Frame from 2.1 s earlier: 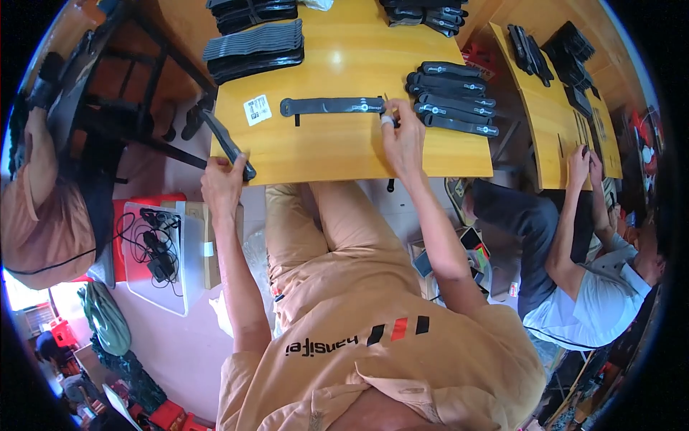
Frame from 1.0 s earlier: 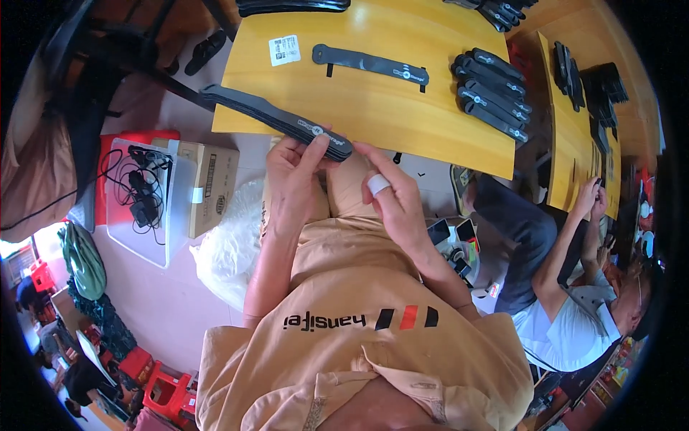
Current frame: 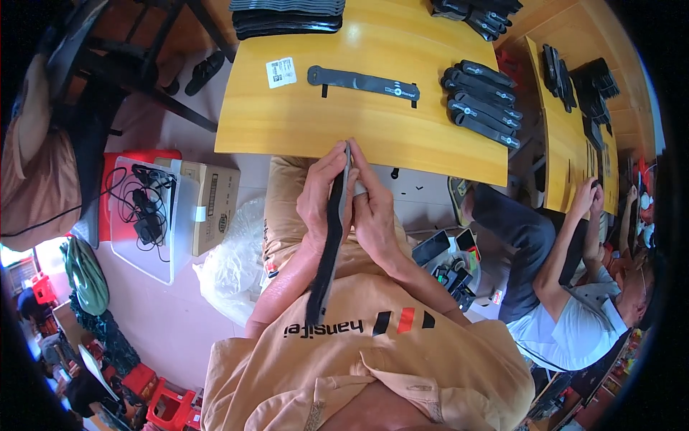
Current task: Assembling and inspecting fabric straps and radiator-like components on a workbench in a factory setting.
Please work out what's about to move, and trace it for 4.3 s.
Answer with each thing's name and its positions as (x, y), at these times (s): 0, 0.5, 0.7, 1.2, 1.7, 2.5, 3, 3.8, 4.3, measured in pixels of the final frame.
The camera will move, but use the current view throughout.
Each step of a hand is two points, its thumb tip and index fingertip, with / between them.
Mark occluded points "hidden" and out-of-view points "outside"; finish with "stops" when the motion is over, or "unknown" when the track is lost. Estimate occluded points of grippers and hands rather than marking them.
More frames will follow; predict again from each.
stack of gray fabric straps: (333, 232) (342, 232) (329, 228) (316, 221) (273, 165) (275, 153) (289, 147) (307, 149) (322, 161)
left hand: (352, 172)/(340, 157) (351, 178)/(348, 157) (346, 178)/(339, 159) (345, 173)/(337, 156) (337, 169)/(333, 159) (319, 165)/(323, 156) (328, 170)/(330, 161) (349, 187)/(347, 164) (349, 215)/(349, 178)
right hand: (362, 188)/(356, 143) (357, 181)/(359, 143) (366, 190)/(354, 145) (360, 181)/(354, 146) (377, 191)/(354, 156) (377, 194)/(351, 160) (373, 199)/(344, 166) (373, 203)/(355, 172) (380, 215)/(351, 193)

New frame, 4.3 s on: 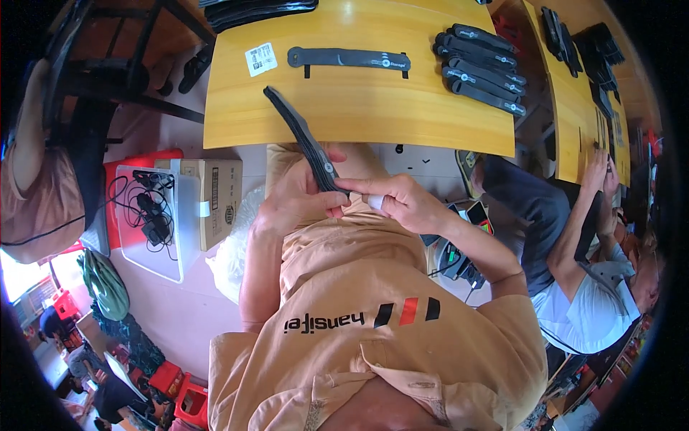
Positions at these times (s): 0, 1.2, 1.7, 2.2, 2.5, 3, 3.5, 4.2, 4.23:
stack of gray fabric straps: (309, 145) (319, 160) (346, 177) (357, 176) (371, 198) (245, 170) (231, 105) (228, 92) (228, 92)
single gray fabric strap: hidden hidden hidden hidden (401, 186) (586, 122) (509, 101) (464, 157) (459, 159)
orange-handled blade tool: hidden hidden hidden (384, 211) (438, 206) (585, 147) (571, 134) (529, 147) (518, 148)
left hand: (342, 201)/(341, 160) (345, 219)/(347, 194) (352, 237)/(363, 218) (356, 204)/(363, 218) (353, 237)/(350, 255) (239, 218)/(257, 229) (252, 118)/(243, 114) (276, 117)/(266, 93) (301, 115)/(293, 86)
right hand: (376, 197)/(342, 176) (362, 216)/(358, 205) (367, 217)/(374, 220) (368, 202)/(371, 212) (449, 143)/(440, 150) (617, 126)/(610, 138) (543, 123)/(545, 112) (495, 160)/(479, 145) (486, 166)/(468, 152)

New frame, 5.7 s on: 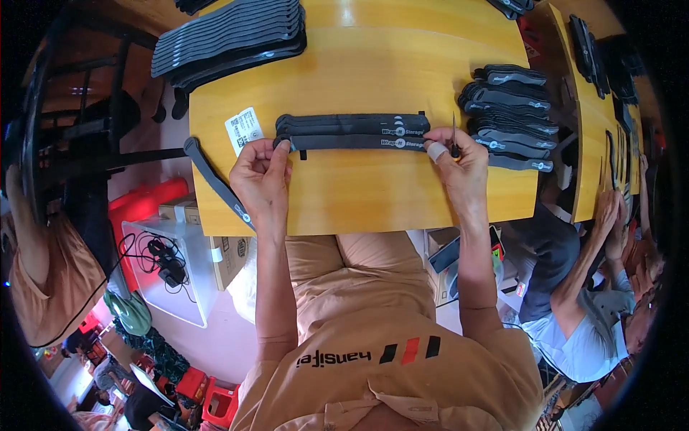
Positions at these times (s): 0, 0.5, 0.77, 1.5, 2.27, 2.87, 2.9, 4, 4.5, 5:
single gray fabric strap: (353, 141) (352, 140) (351, 142) (351, 138) (350, 138) (353, 138) (353, 138) (349, 130) (353, 122) (356, 120)
orange-handled blade tool: (454, 144) (454, 146) (451, 143) (448, 135) (445, 131) (449, 132) (449, 132) (442, 125) (441, 116) (439, 112)
left hand: (285, 142)/(280, 146) (285, 139)/(275, 142) (281, 139)/(271, 143) (280, 140)/(270, 142) (280, 139)/(270, 141) (286, 137)/(277, 142) (286, 137)/(277, 142) (282, 133)/(264, 132) (273, 125)/(259, 111) (338, 139)/(304, 98)
right hand: (430, 145)/(429, 139) (432, 144)/(431, 136) (432, 144)/(429, 136) (430, 137)/(434, 130) (430, 136)/(434, 130) (433, 136)/(435, 133) (433, 136)/(435, 133) (431, 131)/(433, 127) (436, 118)/(434, 118) (435, 120)/(437, 111)

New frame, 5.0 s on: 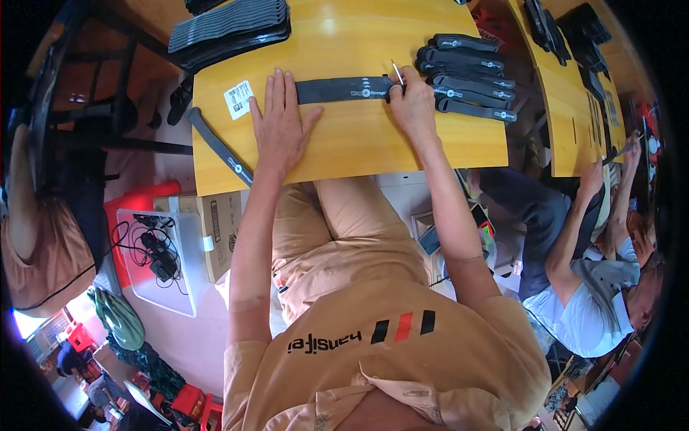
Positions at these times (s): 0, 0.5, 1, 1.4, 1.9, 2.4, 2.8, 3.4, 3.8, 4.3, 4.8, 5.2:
stack of gray fabric straps: (220, 148) (220, 148) (220, 148) (220, 148) (216, 166) (259, 198) (239, 208) (235, 216) (230, 223) (234, 226) (241, 206) (234, 232)
orange-handled blade tool: (401, 80) (361, 60) (378, 72) (393, 85) (342, 215) (348, 231) hidden hidden hidden hidden hidden hidden
right hand: (398, 86)/(399, 79) (351, 55)/(350, 47) (384, 57)/(386, 49) (393, 98)/(393, 81) (327, 215)/(324, 199) (324, 215)/(321, 200) (349, 228)/(327, 202) (356, 236)/(324, 196) (358, 234)/(321, 197) (351, 227)/(322, 195) (349, 231)/(319, 205) (361, 219)/(321, 203)

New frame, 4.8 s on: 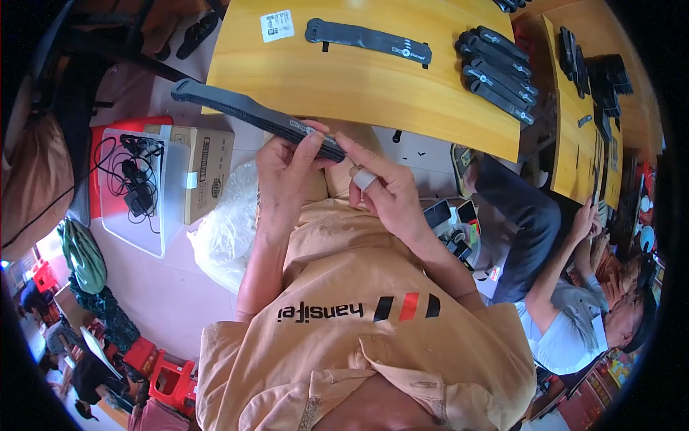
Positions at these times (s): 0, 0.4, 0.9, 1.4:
stack of gray fabric straps: (259, 115) (244, 143) (260, 122) (286, 118)
left hand: (316, 134)/(322, 127) (325, 149)/(325, 137) (318, 149)/(323, 141) (312, 137)/(329, 144)
right hand: (364, 177)/(341, 139) (379, 168)/(346, 136) (375, 171)/(346, 150) (361, 178)/(335, 156)

